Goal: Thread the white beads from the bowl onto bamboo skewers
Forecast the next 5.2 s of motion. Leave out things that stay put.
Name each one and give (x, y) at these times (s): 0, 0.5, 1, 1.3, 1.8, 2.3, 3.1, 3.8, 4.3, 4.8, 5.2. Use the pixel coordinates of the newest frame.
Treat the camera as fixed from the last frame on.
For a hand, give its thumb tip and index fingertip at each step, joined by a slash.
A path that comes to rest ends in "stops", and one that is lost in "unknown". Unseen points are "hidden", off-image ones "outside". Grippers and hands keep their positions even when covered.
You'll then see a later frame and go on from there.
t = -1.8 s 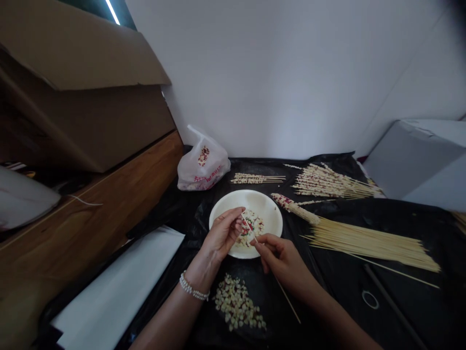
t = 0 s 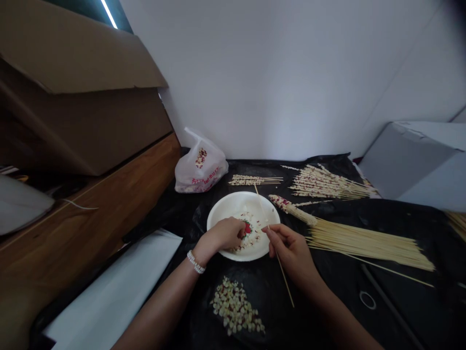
bamboo skewer: (274, 246) (273, 260) (265, 271) (265, 272) (264, 274) (262, 273) (263, 271) (264, 271) (266, 269) (268, 256) (268, 252)
left hand: (239, 239)/(242, 240) (247, 220)/(244, 219) (231, 203)/(230, 198) (232, 202)/(231, 198) (234, 203)/(232, 199) (234, 206)/(232, 197) (232, 201)/(232, 200) (236, 203)/(234, 204) (243, 210)/(242, 211) (256, 221)/(255, 223) (260, 225)/(259, 227)
right hand: (266, 229)/(261, 234) (259, 235)/(255, 243) (251, 247)/(249, 255) (250, 248)/(249, 257) (250, 248)/(249, 256) (249, 249)/(249, 257) (247, 249)/(249, 260) (249, 248)/(249, 257) (252, 246)/(252, 255) (256, 239)/(255, 248) (259, 238)/(257, 245)

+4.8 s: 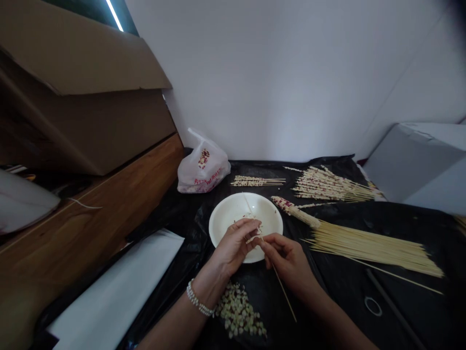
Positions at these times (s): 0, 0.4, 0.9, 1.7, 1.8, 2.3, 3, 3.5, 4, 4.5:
bamboo skewer: (271, 259) (271, 254) (274, 250) (273, 252) (273, 252) (271, 260) (268, 274) stops
left hand: (259, 223)/(258, 224) (263, 226)/(262, 229) (249, 241)/(247, 233) (251, 222)/(250, 222) (249, 217)/(247, 217) (241, 208)/(244, 205) (238, 207)/(237, 201) (239, 207)/(237, 202) (239, 208)/(238, 203) (233, 200)/(237, 203)
right hand: (259, 241)/(258, 250) (262, 239)/(260, 247) (266, 235)/(262, 240) (263, 237)/(261, 242) (263, 237)/(261, 243) (259, 240)/(258, 249) (252, 250)/(253, 259) stops

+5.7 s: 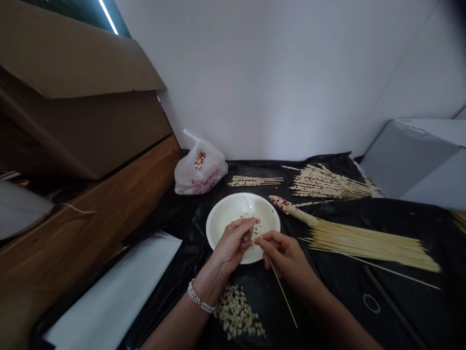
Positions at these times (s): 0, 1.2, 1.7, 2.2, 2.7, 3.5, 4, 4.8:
bamboo skewer: (270, 262) (268, 262) (268, 265) (265, 274) (265, 274) (265, 275) stops
left hand: (257, 220)/(257, 227) (237, 217)/(239, 208) (234, 213)/(236, 207) (231, 210)/(230, 202) (232, 210)/(232, 203) (232, 210)/(231, 205) (231, 208)/(232, 203) (234, 208)/(231, 208)
right hand: (258, 240)/(257, 248) (257, 240)/(256, 249) (254, 243)/(254, 252) (247, 250)/(249, 260) (248, 250)/(250, 260) (250, 250)/(249, 258) (249, 250)/(249, 258) (246, 252)/(249, 262)

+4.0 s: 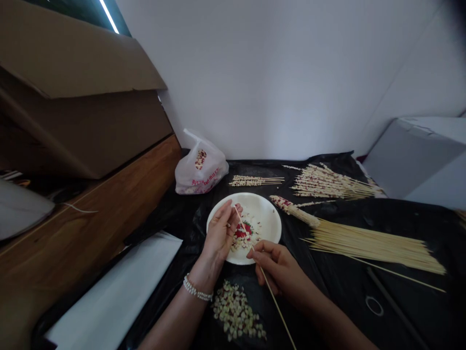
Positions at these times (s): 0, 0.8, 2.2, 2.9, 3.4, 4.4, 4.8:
bamboo skewer: (265, 277) (263, 279) (265, 279) (266, 276) (268, 276) (269, 265) (268, 266)
left hand: (232, 208)/(233, 203) (235, 209)/(232, 208) (238, 208)/(237, 207) (237, 206)/(239, 205) (242, 210)/(245, 210) (240, 217)/(241, 207) (236, 221)/(235, 205)
right hand: (250, 251)/(250, 259) (247, 253)/(250, 263) (248, 252)/(251, 263) (250, 249)/(252, 258) (252, 245)/(252, 254) (257, 241)/(258, 252) (256, 242)/(255, 252)

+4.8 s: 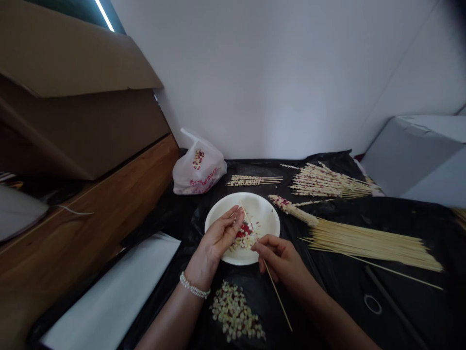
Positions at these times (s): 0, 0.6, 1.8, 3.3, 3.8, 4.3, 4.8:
bamboo skewer: (267, 266) (263, 274) (261, 278) (262, 279) (264, 280) (266, 280) (266, 269)
left hand: (234, 221)/(233, 205) (229, 212)/(231, 203) (231, 211)/(229, 203) (233, 209)/(232, 210) (234, 209)/(234, 208) (243, 213)/(244, 215) (253, 220)/(256, 222)
right hand: (254, 242)/(253, 252) (249, 249)/(249, 261) (247, 252)/(245, 262) (245, 255)/(248, 264) (246, 254)/(249, 263) (248, 250)/(251, 259) (253, 244)/(254, 253)

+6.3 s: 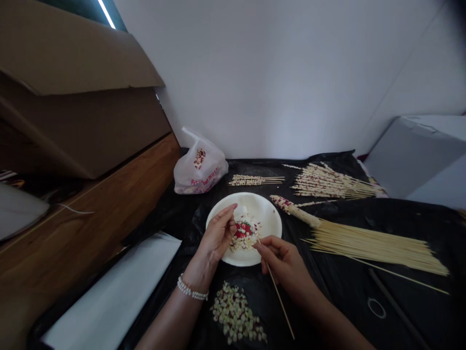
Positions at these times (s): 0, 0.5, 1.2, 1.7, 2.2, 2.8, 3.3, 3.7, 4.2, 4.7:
bamboo skewer: (269, 270) (269, 271) (267, 272) (264, 277) (264, 277) (265, 278) (265, 280) (265, 280) (266, 279) (270, 270)
left hand: (234, 209)/(236, 205) (235, 225)/(236, 207) (227, 208)/(231, 203) (227, 208)/(229, 203) (229, 209)/(231, 203) (228, 207)/(231, 205) (229, 209)/(232, 207) (231, 211)/(232, 208) (232, 212)/(234, 210) (249, 218)/(251, 217)
right hand: (255, 243)/(256, 253) (254, 243)/(255, 253) (252, 246)/(253, 257) (247, 255)/(249, 265) (248, 254)/(250, 263) (247, 253)/(250, 265) (246, 255)/(250, 266) (247, 255)/(250, 265) (249, 255)/(251, 265) (255, 246)/(255, 256)

